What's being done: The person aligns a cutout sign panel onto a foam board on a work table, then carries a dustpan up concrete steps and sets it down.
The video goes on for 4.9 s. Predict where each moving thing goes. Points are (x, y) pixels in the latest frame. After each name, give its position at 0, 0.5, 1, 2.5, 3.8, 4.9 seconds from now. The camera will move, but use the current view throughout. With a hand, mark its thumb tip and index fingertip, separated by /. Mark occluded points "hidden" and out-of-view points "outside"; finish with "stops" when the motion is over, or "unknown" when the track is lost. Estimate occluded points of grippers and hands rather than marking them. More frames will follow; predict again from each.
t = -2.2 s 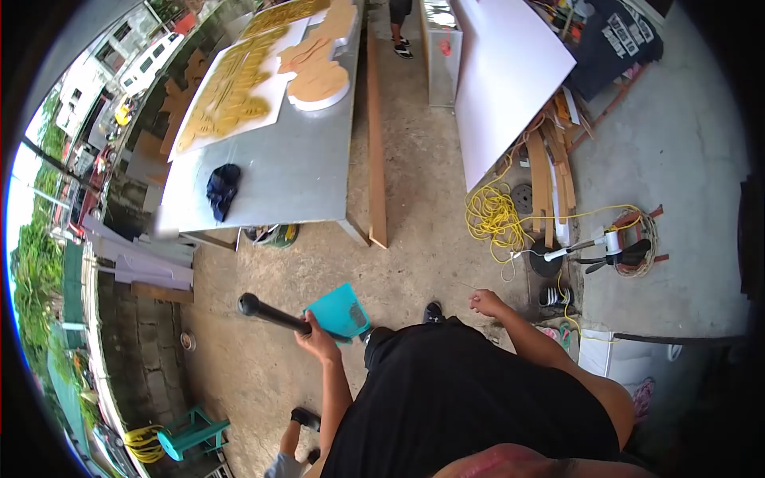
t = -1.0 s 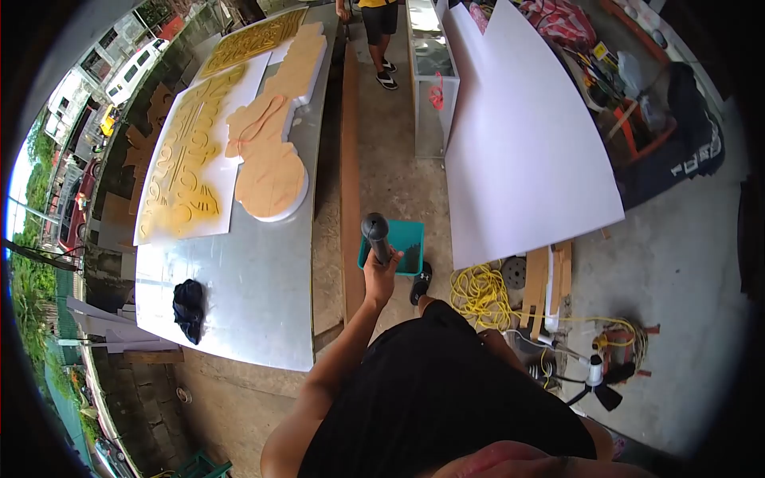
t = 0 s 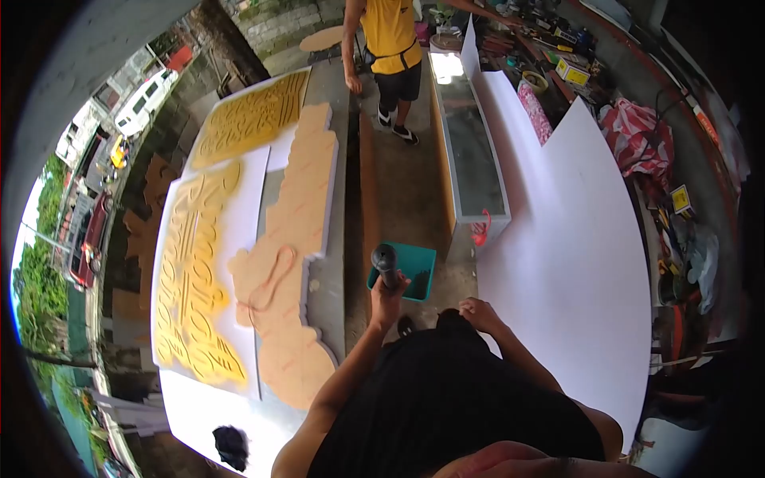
teal dustpan with long black handle: (408, 271) (401, 164) (404, 113) (394, 37) outside outside
left hand: (407, 283)/(401, 279) (395, 171)/(390, 169) (395, 115)/(392, 113) (390, 39)/(387, 38) (402, 0)/outside outside
right hand: (461, 313)/(462, 306) (474, 231)/(476, 232) (476, 203)/(477, 206) (440, 57)/(441, 55) (439, 42)/(442, 45) outside

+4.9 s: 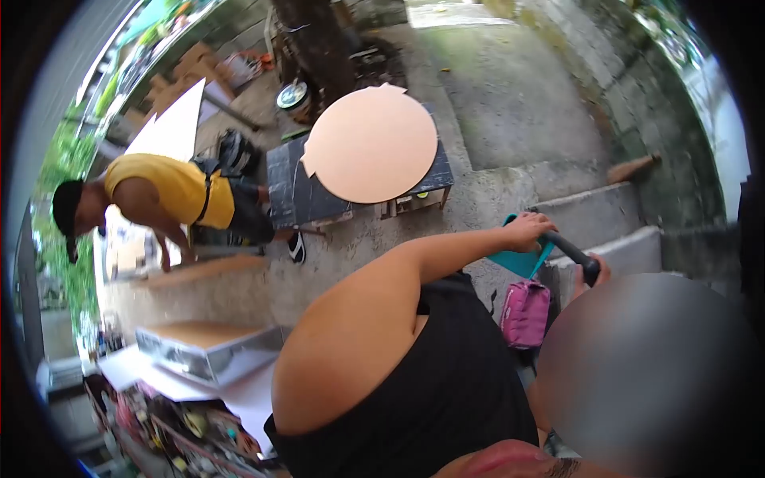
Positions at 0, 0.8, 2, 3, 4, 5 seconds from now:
teal dustpan with long black handle: (522, 252) (657, 178) (662, 179) hidden hidden hidden
left hand: (539, 246)/(556, 234) (576, 120)/(575, 120) (618, 167)/(612, 169) (537, 301)/(533, 300) (524, 282)/(520, 280) (427, 351)/(425, 348)
right hand: (583, 268)/(595, 256) (693, 192)/(698, 196) (684, 186)/(687, 191) (547, 155)/(548, 148) (501, 170)/(493, 164) (377, 229)/(377, 230)

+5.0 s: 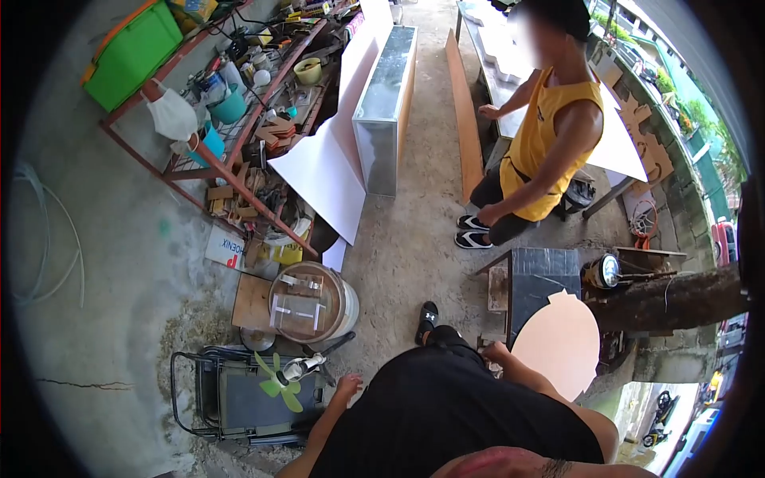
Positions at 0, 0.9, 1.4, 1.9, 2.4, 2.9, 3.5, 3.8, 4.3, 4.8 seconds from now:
left hand: (359, 378)/(362, 375) (366, 176)/(369, 175) (411, 97)/(415, 98) (418, 70)/(420, 71) (408, 27)/(410, 27) (421, 21)/(422, 21) (419, 6)/(421, 6) outside (404, 11)/(404, 12) (405, 1)/(405, 2)
right hand: (489, 359)/(488, 358) (458, 184)/(461, 188) (461, 129)/(463, 132) (461, 85)/(462, 88) (460, 55)/(462, 58) (458, 34)/(459, 36) (451, 18)/(452, 20) (451, 13)/(453, 15) (447, 10)/(448, 12) (437, 5)/(438, 6)

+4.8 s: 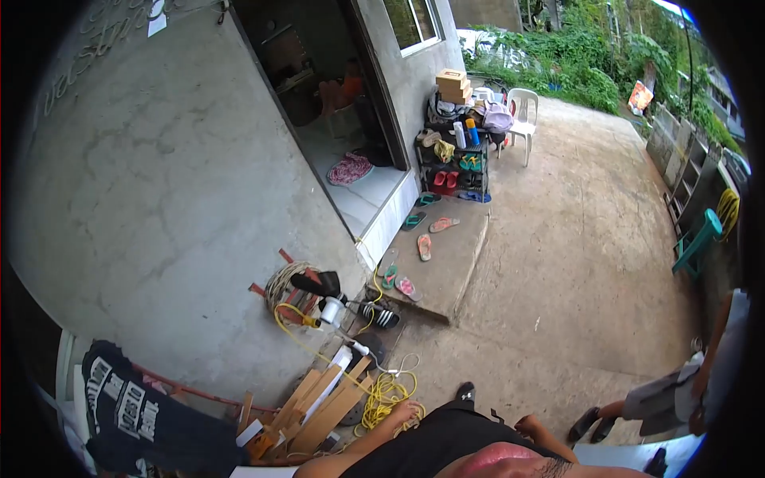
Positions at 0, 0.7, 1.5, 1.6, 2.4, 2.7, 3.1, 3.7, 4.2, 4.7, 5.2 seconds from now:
left hand: (419, 410)/(419, 407) (456, 335)/(457, 332) (483, 250)/(482, 250) (479, 223)/(478, 223) (495, 221)/(491, 224) (511, 200)/(508, 203) (551, 226)/(547, 230) (572, 248)/(568, 252) (577, 221)/(576, 228) (588, 215)/(588, 222) (635, 260)/(633, 265)
right hand: (515, 427)/(516, 429) (554, 335)/(554, 338) (553, 239)/(554, 241) (550, 221)/(551, 224) (512, 173)/(513, 174) (510, 172)/(511, 172) (502, 183)/(501, 184) (518, 187)/(518, 187) (506, 199)/(506, 200) (511, 211)/(511, 212) (550, 243)/(548, 244)

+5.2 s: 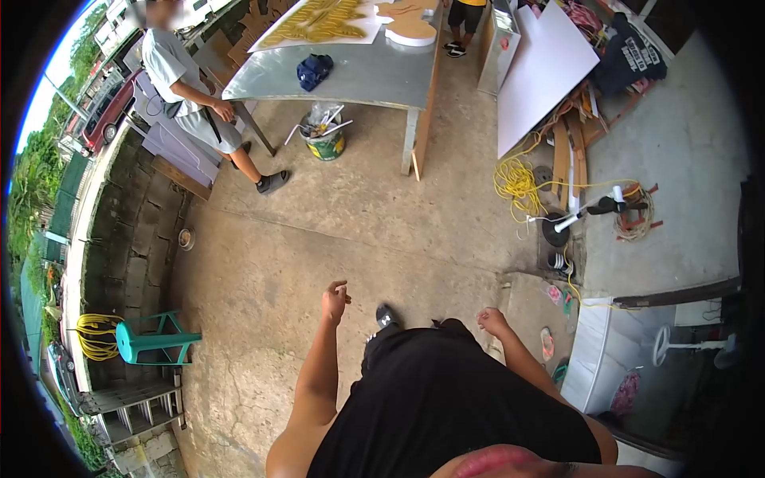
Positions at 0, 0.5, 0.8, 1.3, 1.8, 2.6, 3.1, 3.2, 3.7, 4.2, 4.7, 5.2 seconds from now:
left hand: (345, 287)/(346, 283) (338, 302)/(334, 295) (327, 243)/(325, 240) (297, 174)/(298, 171) (298, 131)/(299, 130) (288, 81)/(289, 80) (298, 80)/(300, 80) (296, 80)/(298, 80) (292, 90)/(293, 90) stops
right hand: (478, 317)/(479, 317) (453, 252)/(453, 254) (435, 191)/(436, 192) (421, 162)/(421, 164) (397, 100)/(398, 102) (387, 98)/(389, 100) (391, 109)/(391, 115) (390, 110)/(391, 115) (387, 101)/(388, 105) stops

